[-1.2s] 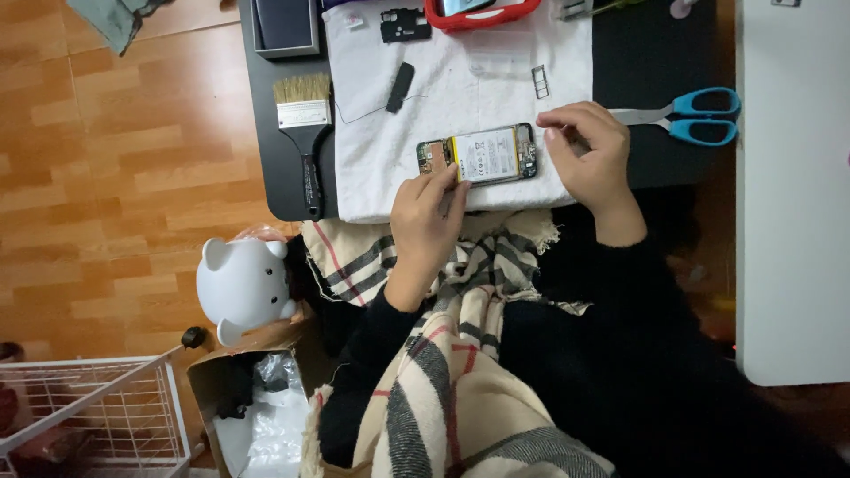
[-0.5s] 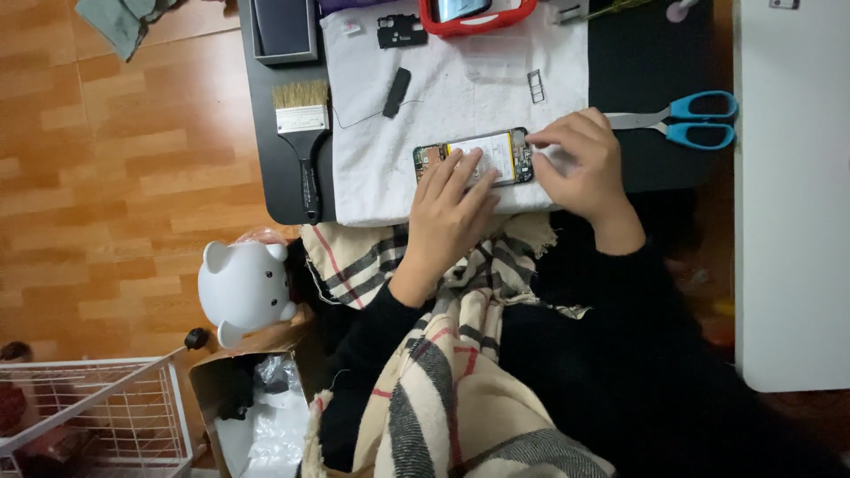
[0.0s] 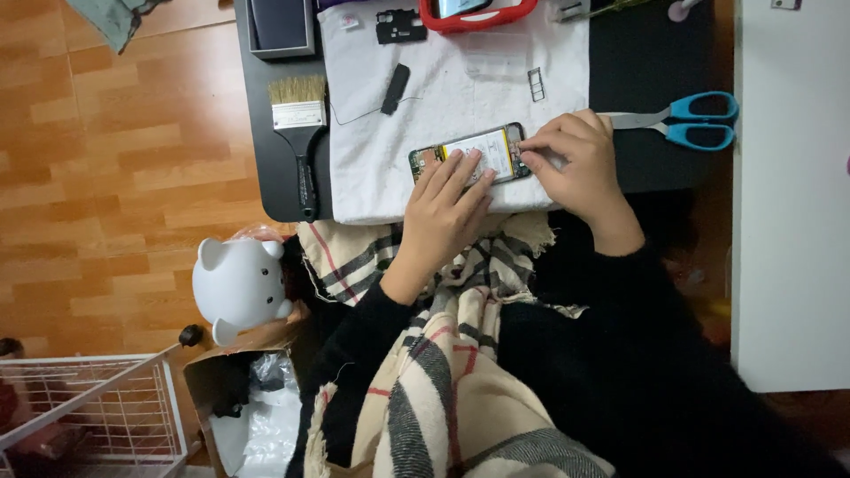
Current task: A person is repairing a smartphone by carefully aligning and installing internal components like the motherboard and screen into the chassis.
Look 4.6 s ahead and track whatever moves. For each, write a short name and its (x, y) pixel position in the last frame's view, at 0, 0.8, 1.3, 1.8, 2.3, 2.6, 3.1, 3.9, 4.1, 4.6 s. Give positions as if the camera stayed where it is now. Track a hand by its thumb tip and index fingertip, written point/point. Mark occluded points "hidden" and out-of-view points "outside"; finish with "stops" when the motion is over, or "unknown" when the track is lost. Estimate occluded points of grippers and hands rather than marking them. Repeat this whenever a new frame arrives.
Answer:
thin black antenna cable: (367, 114) (367, 114) (366, 117) (391, 187) (463, 199) (463, 189) (449, 146) (461, 145) stops
left hand: (487, 195)/(492, 173) (485, 189)/(491, 175) (348, 123)/(348, 125) (427, 179)/(424, 174) (490, 200)/(492, 190) (498, 175)/(498, 162) (496, 138)/(498, 129) (506, 134)/(513, 125) (509, 134)/(515, 127) (513, 137)/(521, 130)
right hand: (521, 149)/(524, 146) (519, 150)/(522, 151) (545, 136)/(537, 135) (547, 150)/(539, 147) (496, 195)/(499, 185) (503, 190)/(509, 180) (576, 118)/(581, 114) (577, 126)/(578, 125) stops

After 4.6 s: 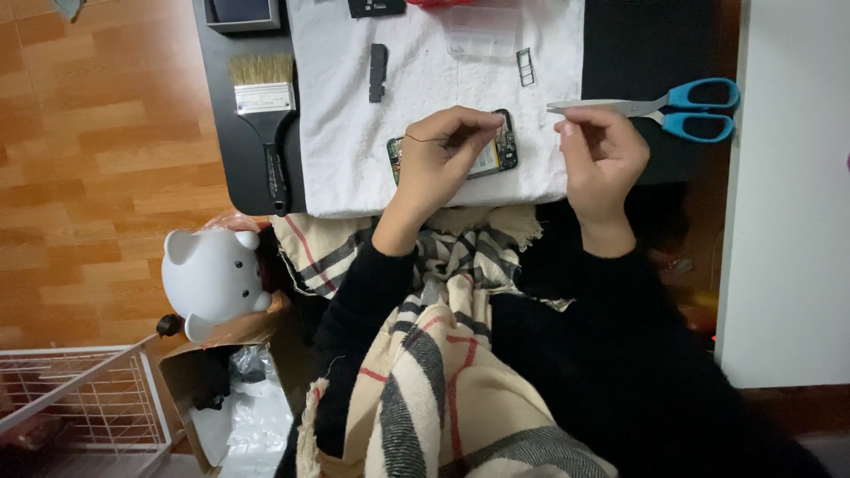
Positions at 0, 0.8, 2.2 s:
thin black antenna cable: (442, 138) (442, 138) (440, 120)
left hand: (497, 127)/(506, 119) (493, 125)/(503, 117) (411, 143)/(383, 103)
right hand: (567, 116)/(566, 114) (515, 166)/(505, 171) (506, 164)/(509, 170)

